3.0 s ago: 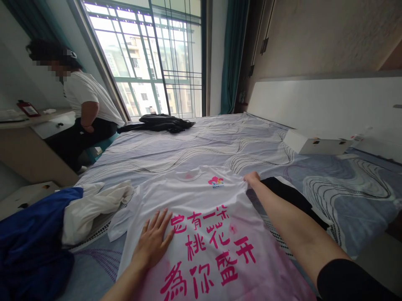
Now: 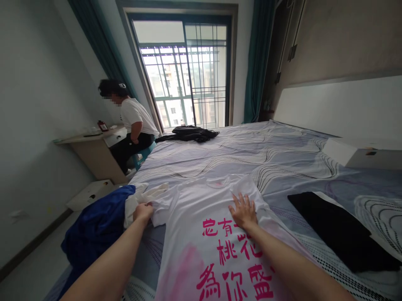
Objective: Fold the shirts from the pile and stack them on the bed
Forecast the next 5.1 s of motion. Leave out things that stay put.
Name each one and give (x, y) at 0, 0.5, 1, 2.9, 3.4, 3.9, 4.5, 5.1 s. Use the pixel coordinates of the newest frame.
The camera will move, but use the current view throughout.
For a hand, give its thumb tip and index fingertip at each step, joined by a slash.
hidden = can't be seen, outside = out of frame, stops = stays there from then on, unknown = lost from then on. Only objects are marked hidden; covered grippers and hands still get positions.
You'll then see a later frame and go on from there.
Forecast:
pink and white printed T-shirt: (220, 247) (220, 244) (220, 244) (242, 291) (240, 295) outside (230, 258) (224, 233)
right hand: (231, 206)/(234, 195) (231, 206)/(234, 195) (231, 206)/(234, 195) outside unknown

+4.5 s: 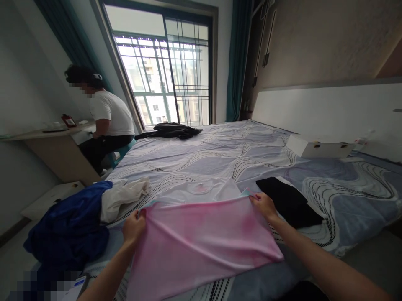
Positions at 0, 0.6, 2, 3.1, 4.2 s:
pink and white printed T-shirt: (204, 234) (202, 217) (201, 216) (204, 260) (201, 254)
left hand: (145, 209)/(146, 214) (160, 187)/(157, 190) (156, 219)/(149, 211) (140, 280)/(138, 261) (164, 216)/(160, 205)
right hand: (250, 197)/(252, 201) (236, 177)/(237, 180) (243, 199)/(249, 190) (267, 249)/(268, 231) (190, 218)/(194, 204)

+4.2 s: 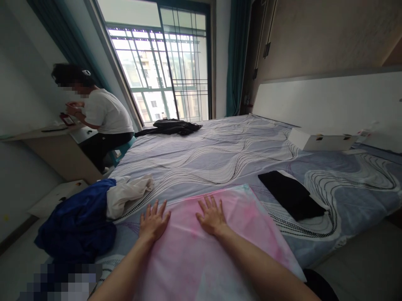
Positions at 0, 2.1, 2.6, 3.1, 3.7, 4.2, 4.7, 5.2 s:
pink and white printed T-shirt: (206, 247) (207, 246) (205, 217) (205, 213) (203, 215) (202, 215) (202, 218) (205, 216)
right hand: (194, 213)/(197, 199) (289, 265)/(274, 258) (249, 190)/(248, 193) (205, 203)/(204, 191) (240, 194)/(241, 187) (213, 206)/(215, 194) (251, 200)/(253, 191) (169, 248)/(174, 221)

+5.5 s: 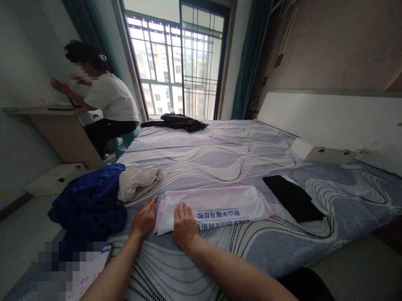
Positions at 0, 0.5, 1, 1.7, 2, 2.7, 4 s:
pink and white printed T-shirt: (212, 209) (222, 207) (235, 205) (225, 213) (220, 219) (221, 222) (221, 224)
left hand: (154, 205)/(156, 197) (152, 204)/(155, 198) (164, 204)/(162, 198) (202, 206)/(202, 209) (206, 237)/(200, 223) (192, 253)/(202, 238) (196, 216)/(191, 203)
right hand: (172, 228)/(176, 207) (190, 196)/(185, 199) (253, 200)/(254, 197) (243, 207)/(241, 204) (237, 212)/(235, 209) (240, 222)/(239, 219) (202, 220)/(201, 203)

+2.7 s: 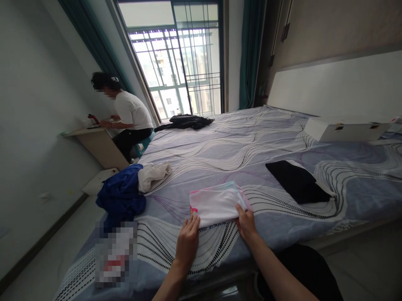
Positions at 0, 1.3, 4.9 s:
pink and white printed T-shirt: (218, 204) (217, 202) (301, 168)
left hand: (194, 228)/(202, 217) (198, 201)/(195, 190) unknown
right hand: (234, 204)/(235, 201) (201, 202)/(201, 189) (280, 181)/(283, 167)

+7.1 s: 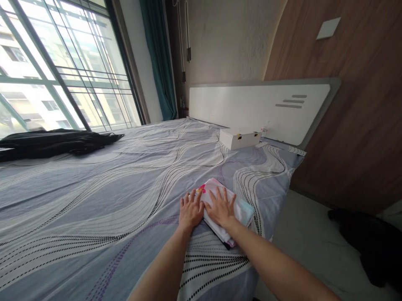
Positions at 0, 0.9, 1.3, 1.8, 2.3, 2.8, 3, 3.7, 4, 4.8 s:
pink and white printed T-shirt: (224, 205) (223, 224) (220, 239) stops
left hand: (202, 202)/(202, 191) (151, 289)/(150, 258) outside unknown
right hand: (206, 201)/(210, 190) (197, 222)/(202, 203) outside outside outside outside outside outside outside outside

